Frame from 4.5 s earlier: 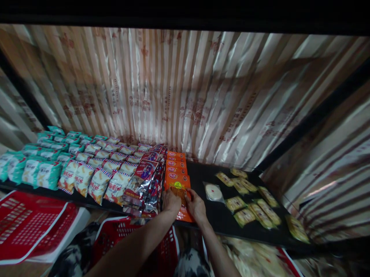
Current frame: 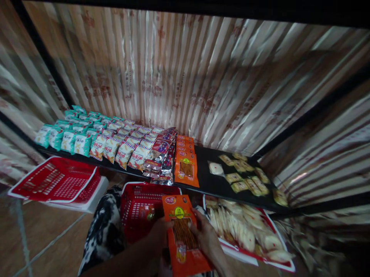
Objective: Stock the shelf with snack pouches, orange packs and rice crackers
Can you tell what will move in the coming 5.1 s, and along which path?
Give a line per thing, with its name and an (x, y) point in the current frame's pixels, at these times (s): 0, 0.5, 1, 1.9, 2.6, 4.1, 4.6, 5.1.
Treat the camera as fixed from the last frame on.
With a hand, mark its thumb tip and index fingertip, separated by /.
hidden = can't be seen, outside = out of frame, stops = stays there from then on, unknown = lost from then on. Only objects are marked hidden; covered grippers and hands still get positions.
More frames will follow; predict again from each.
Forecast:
orange snack stick pack: (184, 233) (197, 200) (192, 179) (189, 176) stops
right hand: (192, 222)/(192, 209) (208, 193)/(209, 187) (201, 174)/(202, 170) (197, 171)/(198, 167) (197, 172)/(196, 169) unknown

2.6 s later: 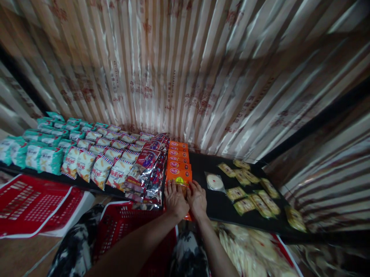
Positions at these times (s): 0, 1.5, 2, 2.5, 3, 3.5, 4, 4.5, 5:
orange snack stick pack: hidden hidden hidden (139, 248) outside outside (188, 263) (191, 224) (184, 208)

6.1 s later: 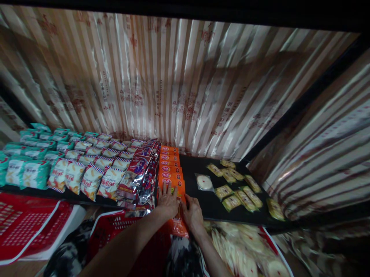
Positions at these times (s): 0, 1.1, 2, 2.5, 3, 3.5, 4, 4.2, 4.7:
right hand: (184, 202)/(185, 195) (186, 181)/(186, 177) (184, 186)/(182, 187) (184, 185)/(182, 186) (183, 185)/(182, 186) (188, 201)/(185, 196) (187, 204)/(183, 199) (187, 204)/(183, 200) (191, 189)/(189, 186)

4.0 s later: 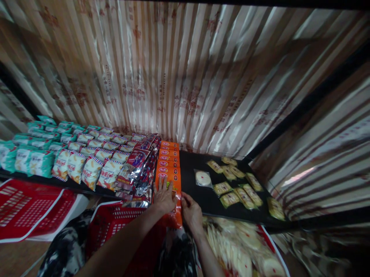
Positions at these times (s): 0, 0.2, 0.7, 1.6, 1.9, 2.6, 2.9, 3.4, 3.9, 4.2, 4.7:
left hand: (177, 197)/(172, 181) (176, 198)/(172, 182) (177, 196)/(172, 182) (177, 195)/(172, 181) (177, 196)/(173, 182) (173, 190)/(169, 179) (169, 181)/(164, 170) (171, 179)/(166, 169) stops
right hand: (183, 198)/(180, 193) (183, 198)/(180, 194) (189, 184)/(187, 181) (188, 177)/(185, 173) (186, 176)/(185, 173) (176, 178)/(174, 173) (175, 178)/(174, 174) (176, 178)/(175, 174) (164, 162)/(163, 160) (161, 159)/(162, 155) (160, 158)/(162, 155)

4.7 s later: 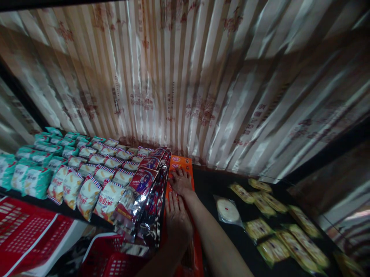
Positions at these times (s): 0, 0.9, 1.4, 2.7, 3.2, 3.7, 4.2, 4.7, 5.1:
right hand: (169, 178)/(171, 173) (187, 178)/(184, 173) (216, 217)/(207, 205) (205, 206)/(201, 197) (207, 187)/(203, 181) unknown

